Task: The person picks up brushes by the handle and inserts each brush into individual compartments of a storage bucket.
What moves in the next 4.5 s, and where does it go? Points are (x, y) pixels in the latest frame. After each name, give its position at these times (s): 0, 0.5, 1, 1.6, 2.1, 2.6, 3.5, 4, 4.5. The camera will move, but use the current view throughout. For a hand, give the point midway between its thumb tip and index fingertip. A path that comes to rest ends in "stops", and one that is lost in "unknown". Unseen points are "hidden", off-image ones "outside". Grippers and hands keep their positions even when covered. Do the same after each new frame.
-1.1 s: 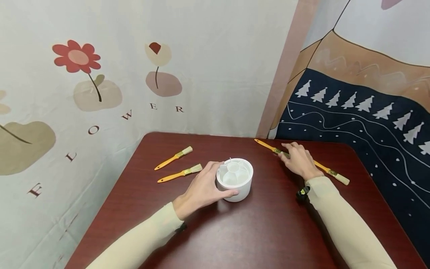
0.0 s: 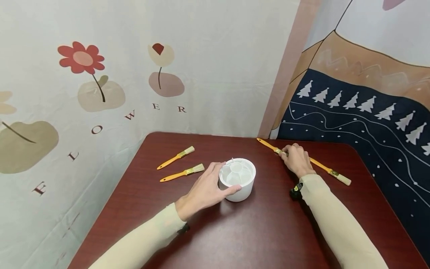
yellow-handled paintbrush: (275, 149) (274, 150) (276, 148) (280, 149) (279, 153) (280, 154) (276, 150) (275, 149) (266, 151)
right hand: (277, 153) (275, 152) (276, 149) (278, 147) (276, 150) (278, 152) (273, 150) (271, 148) (263, 152)

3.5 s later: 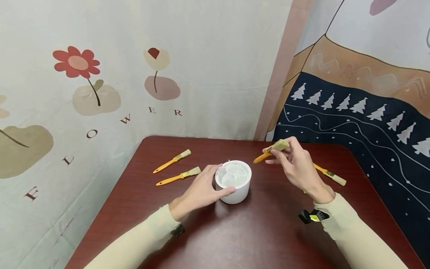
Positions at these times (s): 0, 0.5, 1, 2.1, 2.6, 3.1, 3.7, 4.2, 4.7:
yellow-handled paintbrush: (271, 151) (270, 150) (262, 154) (242, 170) (239, 179) (240, 183) (242, 181) (236, 183) (236, 183)
right hand: (268, 151) (266, 149) (258, 153) (241, 170) (239, 178) (236, 184) (239, 184) (250, 178) (268, 169)

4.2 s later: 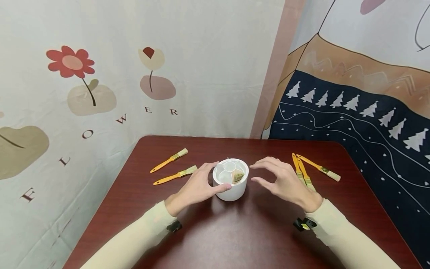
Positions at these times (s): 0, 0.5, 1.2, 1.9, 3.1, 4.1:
yellow-handled paintbrush: (297, 167) (297, 167) (297, 167) (297, 167) (296, 174) (289, 177)
right hand: (247, 176) (264, 167) (284, 163) (293, 173) (289, 178) (281, 178)

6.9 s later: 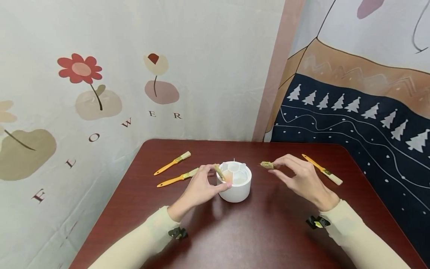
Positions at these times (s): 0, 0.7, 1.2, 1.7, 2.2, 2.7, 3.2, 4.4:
yellow-handled paintbrush: (271, 166) (260, 169) (246, 169) (242, 171) (240, 174) (239, 178) (238, 179) (231, 178)
right hand: (265, 170) (254, 173) (242, 172) (238, 173) (237, 176) (237, 181) (236, 185) (246, 179)

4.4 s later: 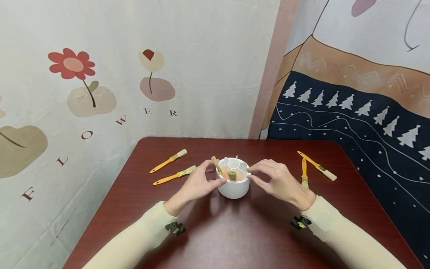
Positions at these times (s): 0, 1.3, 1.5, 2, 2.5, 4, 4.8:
yellow-handled paintbrush: (304, 176) (304, 176) (304, 176) (304, 176) (304, 176) (300, 179) (292, 179)
right hand: (244, 176) (280, 165) (282, 165) (291, 167) (296, 171) (294, 180) (287, 181)

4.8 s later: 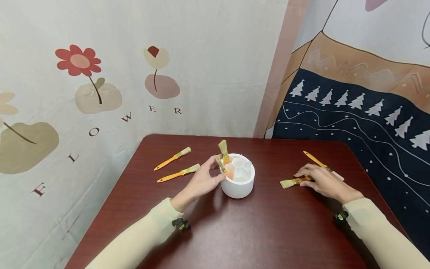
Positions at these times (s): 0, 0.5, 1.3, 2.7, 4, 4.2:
yellow-handled paintbrush: (298, 181) (297, 180) (292, 179) (279, 173) (262, 167) (259, 166)
right hand: (292, 182) (290, 183) (287, 181) (273, 177) (258, 169) (256, 169)

